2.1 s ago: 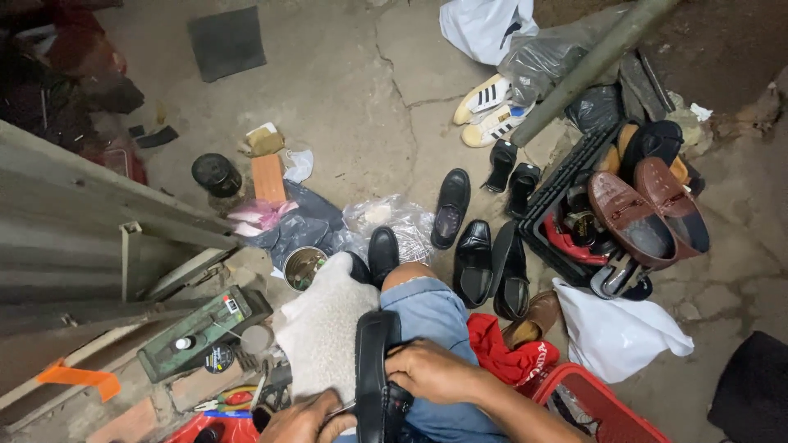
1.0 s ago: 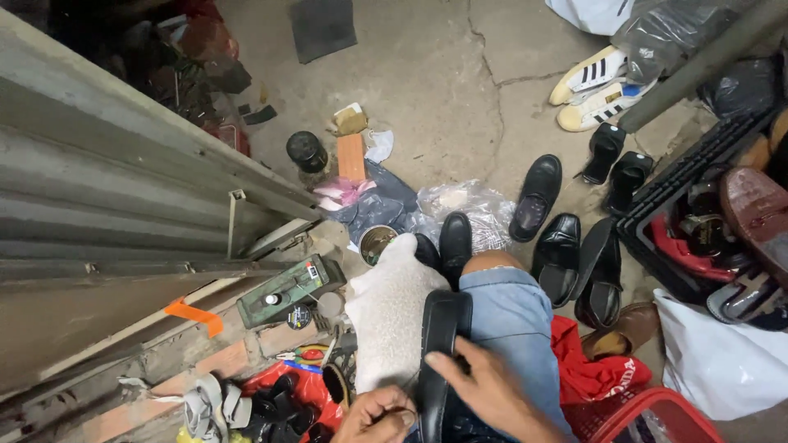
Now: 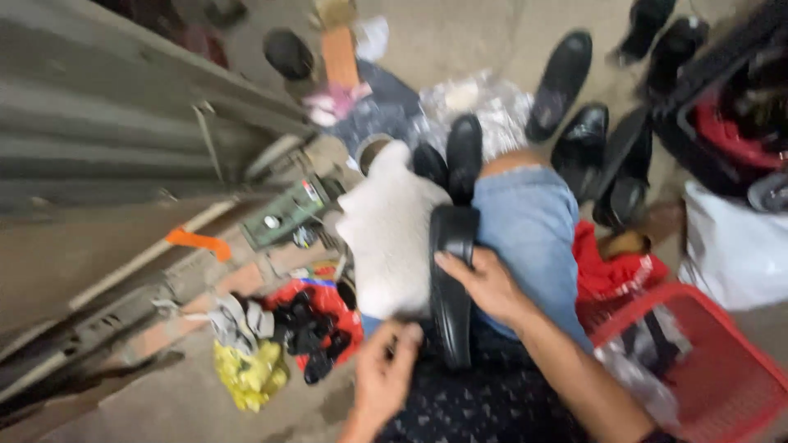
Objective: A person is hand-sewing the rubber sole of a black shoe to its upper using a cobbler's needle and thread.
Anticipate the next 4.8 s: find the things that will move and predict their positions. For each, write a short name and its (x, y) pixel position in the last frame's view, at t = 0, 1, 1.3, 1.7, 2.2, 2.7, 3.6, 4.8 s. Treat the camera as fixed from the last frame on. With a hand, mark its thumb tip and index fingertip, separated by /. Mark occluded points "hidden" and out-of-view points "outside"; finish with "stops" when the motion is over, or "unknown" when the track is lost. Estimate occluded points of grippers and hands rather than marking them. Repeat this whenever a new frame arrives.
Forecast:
cobbler's needle awl: (394, 345) (426, 337) (426, 326) (399, 325) (399, 331) (407, 346) (285, 396) (395, 327)
black sewing thread: hidden hidden (435, 303) (431, 296) (431, 299) (432, 302) (383, 330) (433, 285)
left hand: (415, 330)/(406, 352) (420, 327)/(436, 311) (428, 314)/(434, 294) (414, 305)/(420, 298) (409, 310)/(414, 296) (424, 329)/(419, 320) (299, 396)/(293, 401) (411, 316)/(422, 304)
right hand: (440, 257)/(451, 276) (463, 270)/(463, 285) (461, 269)/(462, 284) (456, 269)/(455, 284) (452, 273)/(447, 276) (459, 271)/(467, 282) (463, 272)/(459, 269) (649, 201)/(621, 221)

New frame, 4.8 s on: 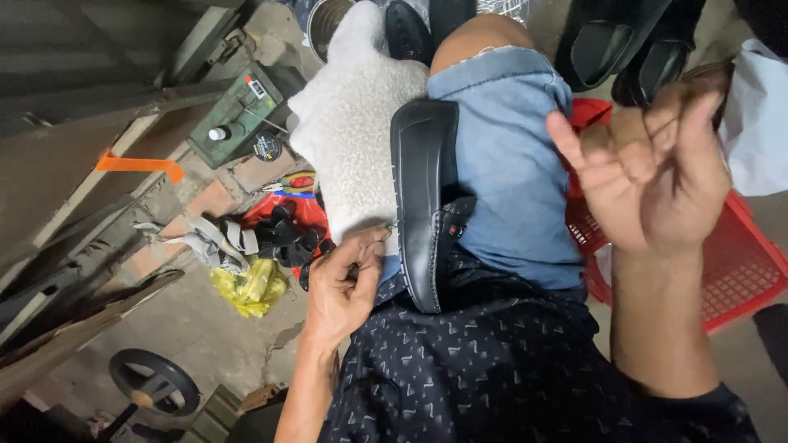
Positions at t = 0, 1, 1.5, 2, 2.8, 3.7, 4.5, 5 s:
black leather loafer: (426, 204) (426, 204) (451, 196) (457, 191) (439, 193) (430, 202) (421, 200) (413, 214)
cobbler's needle awl: (357, 268) (351, 257) (385, 272) (409, 282) (389, 267) (386, 239) (383, 238) (379, 243)
black sewing thread: (389, 230) (382, 221) (385, 252) (385, 252) (385, 252) hidden hidden hidden
left hand: (375, 255)/(388, 239) (370, 245)/(372, 224) (365, 305)/(375, 275) (377, 312)/(400, 285) (363, 296)/(384, 266) (357, 265)/(387, 228) (355, 261)/(389, 232) (357, 268)/(383, 237)
right hand: (704, 99)/(654, 139) (521, 128)/(508, 125) (452, 231)/(439, 212) (456, 241)/(449, 221) (436, 241)/(432, 225) (412, 243)/(421, 221) (429, 221)/(443, 200) (496, 177)/(495, 159)

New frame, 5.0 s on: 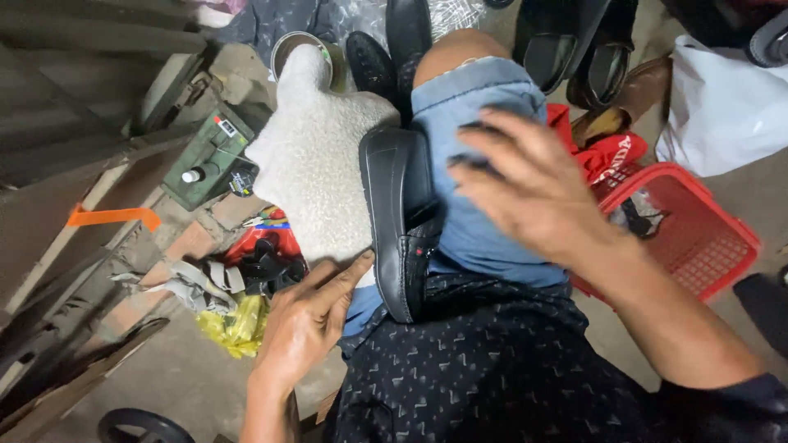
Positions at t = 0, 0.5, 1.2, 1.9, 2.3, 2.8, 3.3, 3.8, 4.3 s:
cobbler's needle awl: (366, 261) (362, 275) (369, 271) (375, 265) (371, 268) (363, 267) (347, 265) (308, 287) (321, 291)
black sewing thread: hidden (443, 220) hidden hidden hidden hidden hidden (345, 261) (349, 249)
left hand: (347, 288)/(369, 254) (345, 303)/(364, 268) (352, 297)/(370, 266) (351, 288)/(384, 265) (359, 298)/(379, 263) (381, 283)/(363, 276) (368, 277)/(337, 283) (334, 293)/(312, 302) (354, 282)/(351, 263)
right hand: (471, 184)/(467, 167) (491, 204)/(472, 206) (405, 239)/(397, 247) (412, 243)/(399, 259) (419, 231)/(409, 242) (415, 227)/(412, 240) (389, 224)/(405, 233) (402, 205)/(423, 209) (383, 220)/(393, 208)

